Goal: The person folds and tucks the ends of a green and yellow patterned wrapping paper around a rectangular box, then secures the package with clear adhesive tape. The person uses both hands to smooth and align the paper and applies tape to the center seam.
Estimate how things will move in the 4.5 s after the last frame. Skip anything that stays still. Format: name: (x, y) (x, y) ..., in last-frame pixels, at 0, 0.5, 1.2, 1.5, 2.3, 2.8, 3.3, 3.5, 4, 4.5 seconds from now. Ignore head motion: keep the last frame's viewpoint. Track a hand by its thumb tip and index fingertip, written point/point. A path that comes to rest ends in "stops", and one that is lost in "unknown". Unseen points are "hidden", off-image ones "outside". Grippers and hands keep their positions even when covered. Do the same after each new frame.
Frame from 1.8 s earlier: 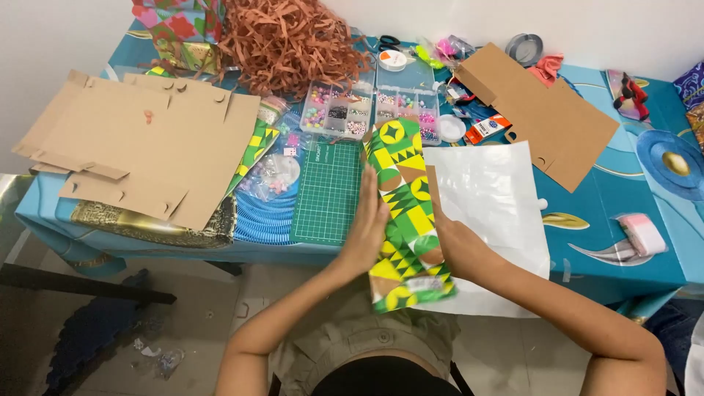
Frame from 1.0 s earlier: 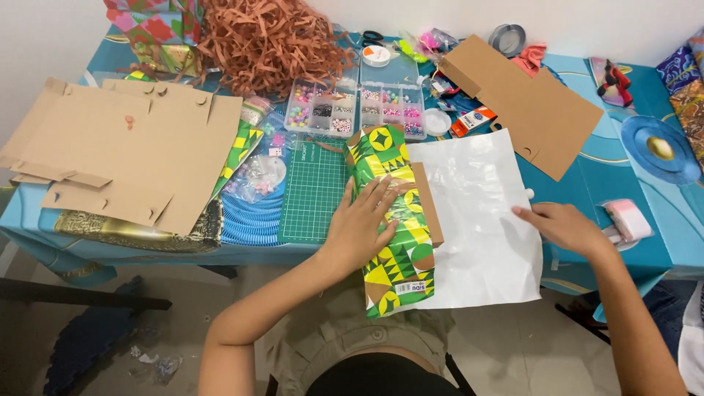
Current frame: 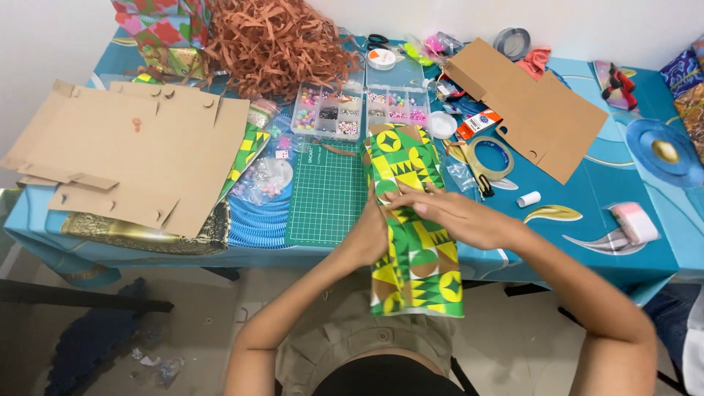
box in green and yellow patterned wrapping paper: (412, 218) (408, 216) (411, 216) (409, 213) (406, 209) (405, 209) (404, 208) (404, 208) (386, 201) (382, 201)
left hand: (420, 211)/(408, 164) (384, 193)/(362, 175) (380, 194)/(388, 172) (382, 197)/(391, 178) (378, 247)/(401, 255) (384, 261)/(402, 264) (380, 262)/(404, 267) (384, 275)/(402, 274) (360, 267)/(368, 264) (369, 257)/(362, 250)
right hand: (410, 201)/(378, 201) (400, 224)/(375, 209) (402, 164)/(387, 148) (438, 240)/(408, 231) (442, 257)/(424, 260) (443, 269)/(423, 272) (436, 278)/(426, 275) (438, 278)/(430, 276) (396, 282)/(394, 272) (394, 279)/(392, 269)

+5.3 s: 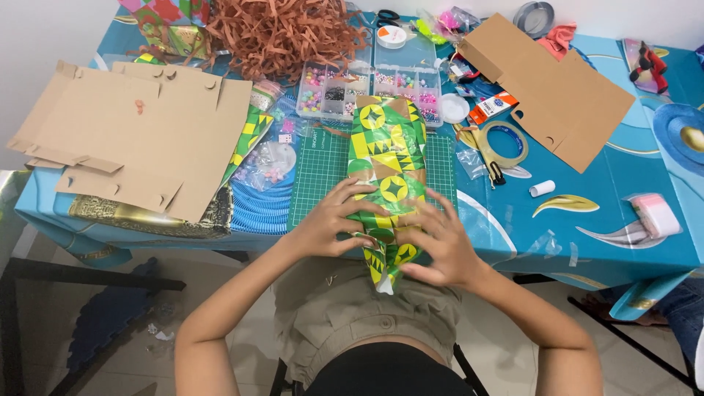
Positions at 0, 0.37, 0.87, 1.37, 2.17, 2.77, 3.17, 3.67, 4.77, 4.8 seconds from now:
left hand: (376, 246)/(363, 239) (362, 253)/(370, 233) (359, 248)/(377, 231) (354, 250)/(357, 231) (369, 225)/(380, 219) (394, 229)/(393, 213) stops
right hand: (396, 279)/(396, 248) (377, 248)/(387, 245) (383, 245)/(392, 245) (373, 245)/(386, 244) (387, 230)/(399, 244) (397, 226)/(415, 245) (442, 238)/(435, 236) (400, 296)/(419, 257) (411, 240)/(424, 228) (409, 242)/(424, 229)

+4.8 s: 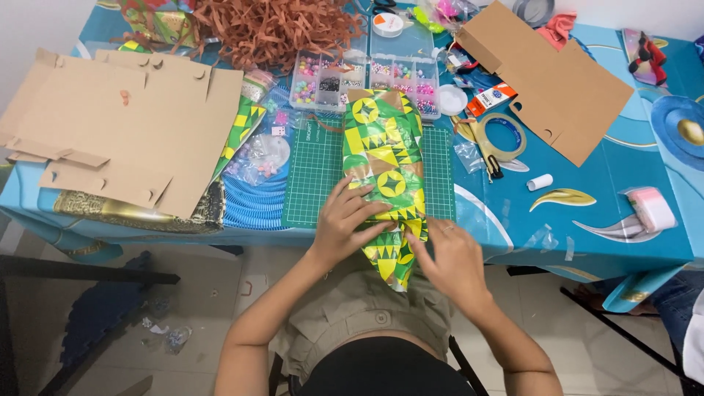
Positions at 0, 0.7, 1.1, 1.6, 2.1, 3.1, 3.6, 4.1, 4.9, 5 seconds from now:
right hand: (407, 237)/(422, 223) (410, 232)/(438, 254) (414, 236)/(442, 263) (447, 244)/(453, 253) (420, 233)/(419, 232) (416, 242)/(411, 240) (415, 260)/(405, 259) (408, 264)/(396, 264) (393, 289)/(387, 308) (386, 294)/(385, 305)

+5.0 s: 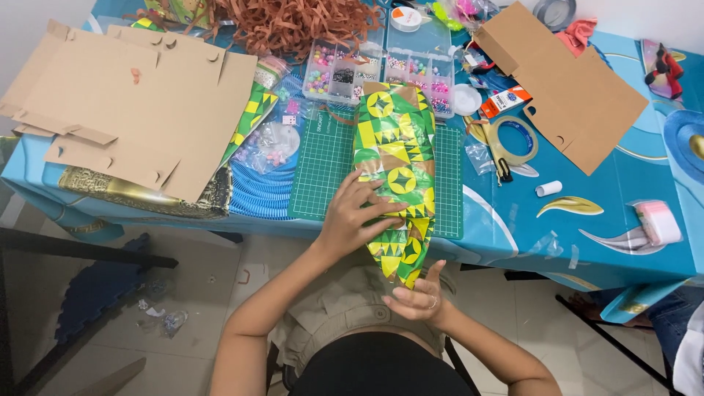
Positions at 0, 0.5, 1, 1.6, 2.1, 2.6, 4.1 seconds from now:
right hand: (387, 292)/(386, 302) (417, 312)/(394, 314) (400, 274)/(397, 272) (404, 264)/(385, 264) (393, 274)/(384, 267) (398, 291)/(392, 297) (390, 287)/(376, 269)

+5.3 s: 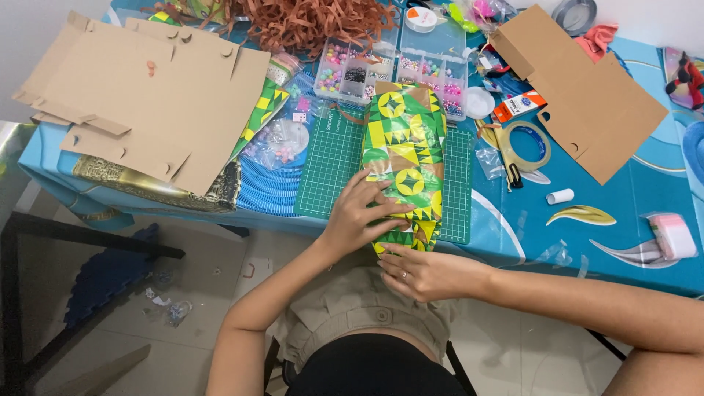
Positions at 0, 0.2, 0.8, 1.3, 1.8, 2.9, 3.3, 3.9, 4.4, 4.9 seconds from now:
left hand: (406, 218)/(411, 208) (406, 217)/(410, 208) (406, 220)/(410, 209) (404, 220)/(408, 208) (406, 219)/(409, 208) (393, 279)/(386, 251) (384, 245)/(395, 232) (389, 246)/(394, 239) (412, 254)/(394, 244) (400, 245)/(395, 236)
right hand: (398, 277)/(384, 274) (398, 284)/(386, 273) (411, 301)/(395, 289) (418, 244)/(420, 233) (411, 228)/(417, 216) (402, 219)/(397, 225) (408, 219)/(392, 222) (407, 219)/(392, 221) stops

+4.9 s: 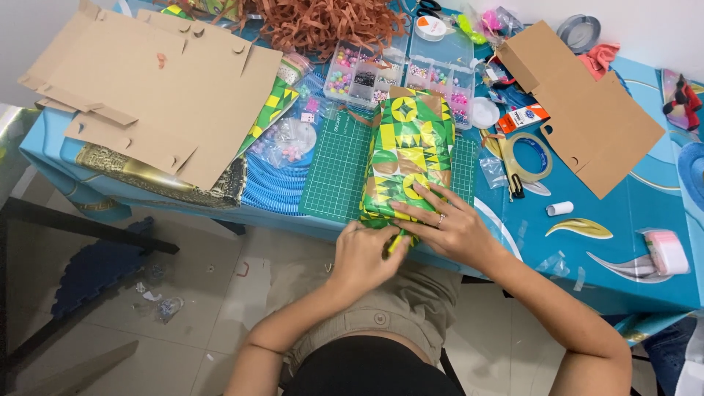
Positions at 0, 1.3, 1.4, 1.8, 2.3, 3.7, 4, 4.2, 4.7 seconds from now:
left hand: (403, 246)/(398, 237) (389, 269)/(385, 271) (387, 265)/(379, 284) (373, 261)/(378, 260) (389, 260)/(380, 270) (355, 249)/(363, 244) (369, 231)/(384, 225) (373, 225)/(387, 225) (379, 229)/(384, 223)
right hand: (409, 224)/(398, 224) (409, 220)/(392, 215) (409, 220)/(393, 216) (407, 220)/(391, 216) (405, 221)/(404, 229) (404, 222)/(398, 225) (408, 224)/(395, 223) (418, 227)/(395, 223) (408, 245)/(399, 224)

